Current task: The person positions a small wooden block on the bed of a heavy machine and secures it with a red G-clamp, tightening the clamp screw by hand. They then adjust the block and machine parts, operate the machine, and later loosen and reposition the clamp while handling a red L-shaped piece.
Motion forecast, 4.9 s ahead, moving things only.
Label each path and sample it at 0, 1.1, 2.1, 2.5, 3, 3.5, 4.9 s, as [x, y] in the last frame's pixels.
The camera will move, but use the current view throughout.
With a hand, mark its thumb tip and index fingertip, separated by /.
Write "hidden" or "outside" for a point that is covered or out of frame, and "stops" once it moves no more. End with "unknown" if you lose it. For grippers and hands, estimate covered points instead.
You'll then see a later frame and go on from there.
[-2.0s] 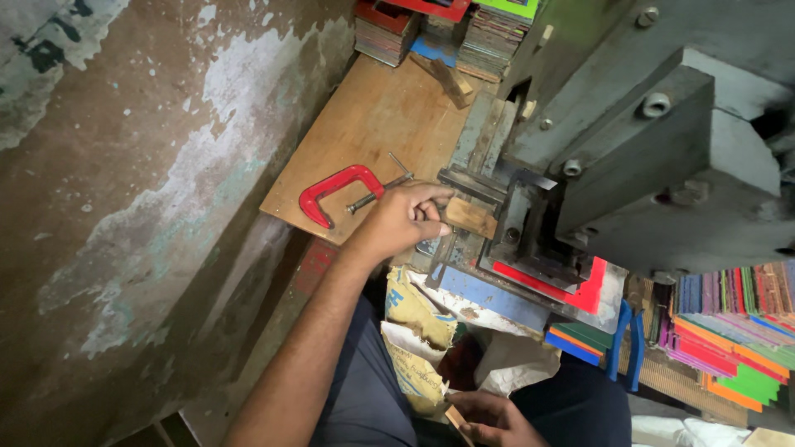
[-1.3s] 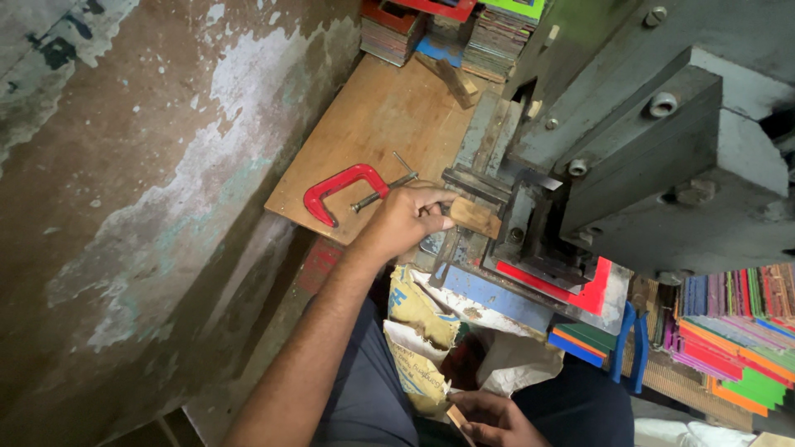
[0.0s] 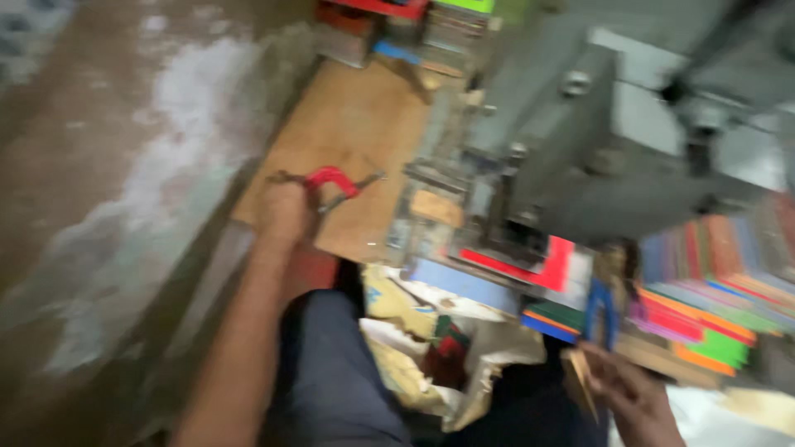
red G-clamp: [325, 180] [275, 180] [362, 164] [370, 172] [359, 176] [281, 173] [279, 180]
thin wooden piece: [580, 381] [580, 311] stops
left hand: [309, 194]/[302, 192] [279, 198]/[274, 187] [365, 177]/[367, 168] [375, 185]/[373, 179] [363, 190]/[364, 181] [290, 188]/[290, 177] [284, 190]/[286, 180]
right hand: [594, 382]/[588, 351] [632, 287]/[637, 283] [413, 128]/[421, 112] [430, 142]/[409, 112] [438, 149]/[398, 122] [334, 136]/[318, 71] [335, 142]/[378, 142]

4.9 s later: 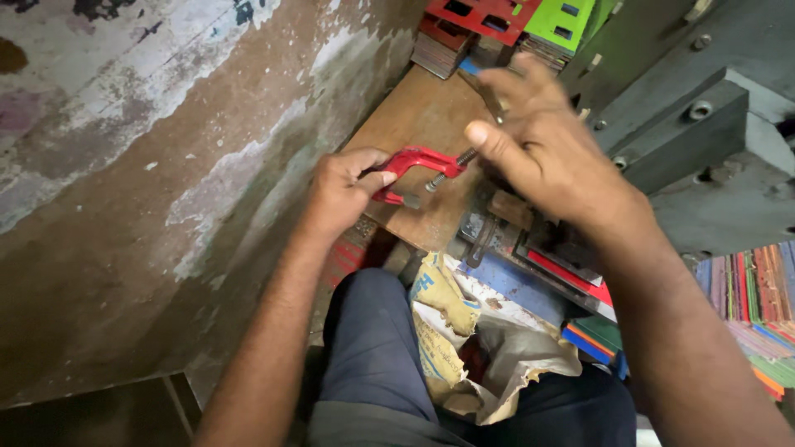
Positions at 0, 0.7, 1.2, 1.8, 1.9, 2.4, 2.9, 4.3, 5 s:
red G-clamp: [415, 161] [426, 165] [428, 167] [426, 165] [427, 164] [430, 166] [437, 169] [476, 180] [484, 185]
left hand: [390, 174]/[393, 167] [397, 179]/[398, 171] [399, 181]/[400, 172] [397, 180]/[399, 171] [400, 181]/[401, 171] [403, 183]/[403, 172] [410, 187]/[412, 176] [455, 194]/[456, 190] [464, 199]/[466, 191]
right hand: [477, 139]/[496, 148] [504, 124]/[494, 133] [501, 149]/[497, 163] [517, 117]/[545, 131] [523, 104]/[524, 114] [507, 118]/[524, 103] [521, 119]/[536, 124] [569, 180]/[551, 166] [556, 173]/[507, 104]

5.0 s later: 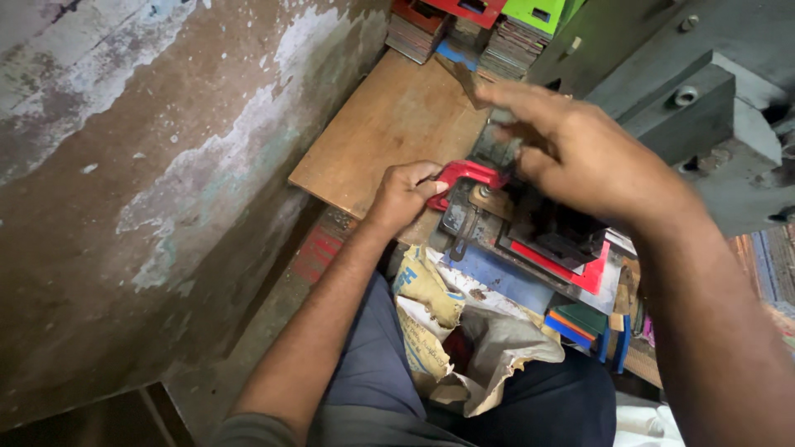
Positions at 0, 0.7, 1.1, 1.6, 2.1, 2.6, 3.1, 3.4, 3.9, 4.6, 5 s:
right hand: [537, 159]/[487, 88] [570, 124]/[571, 121] [544, 130]/[522, 91] [545, 164]/[527, 138] [532, 136]/[521, 102] [527, 143]/[543, 126] [560, 154]/[541, 123] [531, 140]/[543, 128] [558, 148]/[531, 133] [548, 138]/[525, 105] [535, 153]/[545, 137]

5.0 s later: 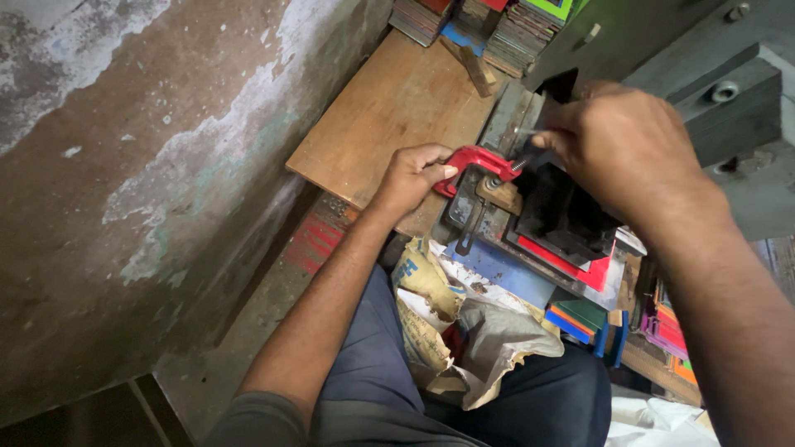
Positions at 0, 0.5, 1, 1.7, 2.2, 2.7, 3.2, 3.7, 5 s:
red G-clamp: [473, 158] [473, 159] [467, 159] [475, 159] [480, 156] [480, 150] [484, 151] [487, 149] [489, 147]
left hand: [452, 172]/[458, 164] [452, 173]/[459, 165] [449, 173]/[454, 165] [455, 171]/[462, 164] [461, 167]/[468, 158] [464, 161]/[472, 152] [468, 159]/[475, 148] stops
right hand: [544, 143]/[554, 127] [566, 121]/[552, 108] [543, 152]/[527, 132] [546, 113]/[545, 97] [583, 166]/[546, 133] [555, 159]/[550, 130] [569, 134]/[558, 109] [581, 167]/[580, 161] [563, 148]/[559, 147]

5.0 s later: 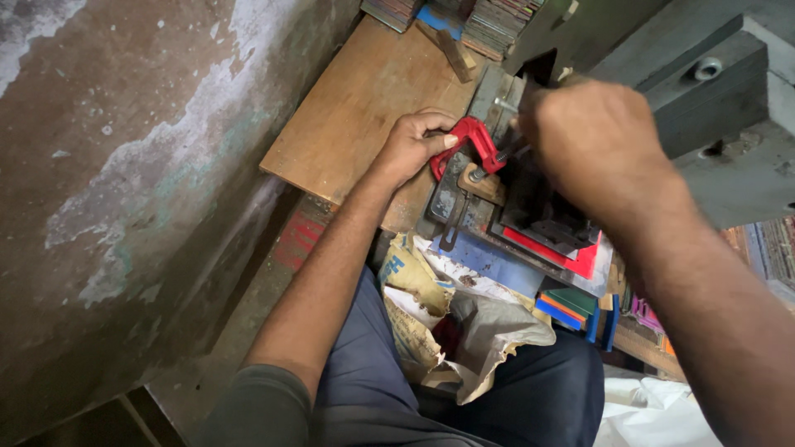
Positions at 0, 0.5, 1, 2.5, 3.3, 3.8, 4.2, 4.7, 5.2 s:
red G-clamp: [471, 133] [470, 132] [470, 133] [458, 138] [451, 146] [455, 143] [457, 151] stops
left hand: [454, 143]/[459, 132] [454, 142]/[459, 133] [454, 143]/[461, 133] [430, 190]/[431, 168] [427, 178]/[431, 168] [429, 178]/[433, 164] stops
right hand: [544, 131]/[541, 129] [563, 147]/[526, 118] [554, 161]/[552, 146] [529, 148]/[537, 134] [537, 154]/[521, 121] [556, 151]/[549, 137] [533, 164]/[546, 164] [517, 172]/[529, 171] [553, 161]/[543, 149]

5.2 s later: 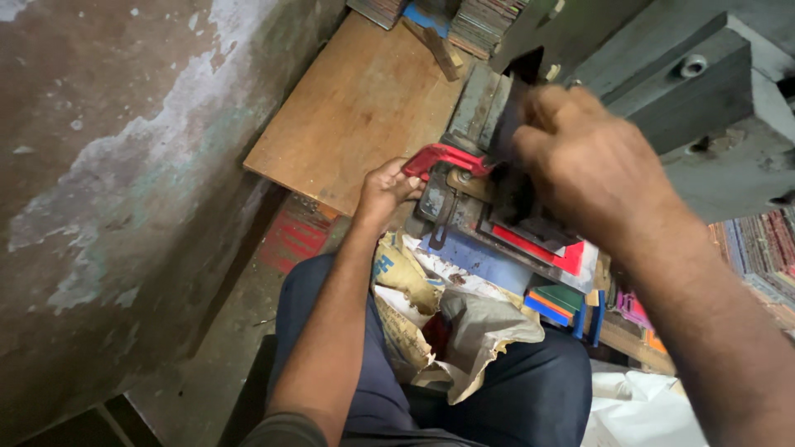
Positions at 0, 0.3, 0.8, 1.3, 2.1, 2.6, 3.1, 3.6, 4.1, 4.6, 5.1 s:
red G-clamp: [441, 155] [439, 149] [440, 148] [441, 146] [439, 144] [444, 138] [444, 135] [445, 135] [446, 136] [448, 140] [400, 137]
left hand: [418, 177]/[424, 163] [421, 176]/[427, 160] [422, 176]/[429, 163] [422, 176]/[428, 163] [420, 177]/[427, 164] [423, 173]/[429, 166] [424, 173]/[430, 165] [424, 173]/[431, 162] [424, 174]/[431, 154] [425, 175]/[431, 149] [397, 161]/[399, 145]
right hand: [540, 159]/[530, 147] [510, 136]/[504, 124] [533, 147]/[505, 115] [534, 115]/[516, 88] [495, 137]/[526, 132] [528, 146]/[518, 121] [509, 126]/[515, 116] [520, 124]/[511, 112] [531, 153]/[511, 93] [558, 149]/[516, 133] [491, 128]/[479, 78]

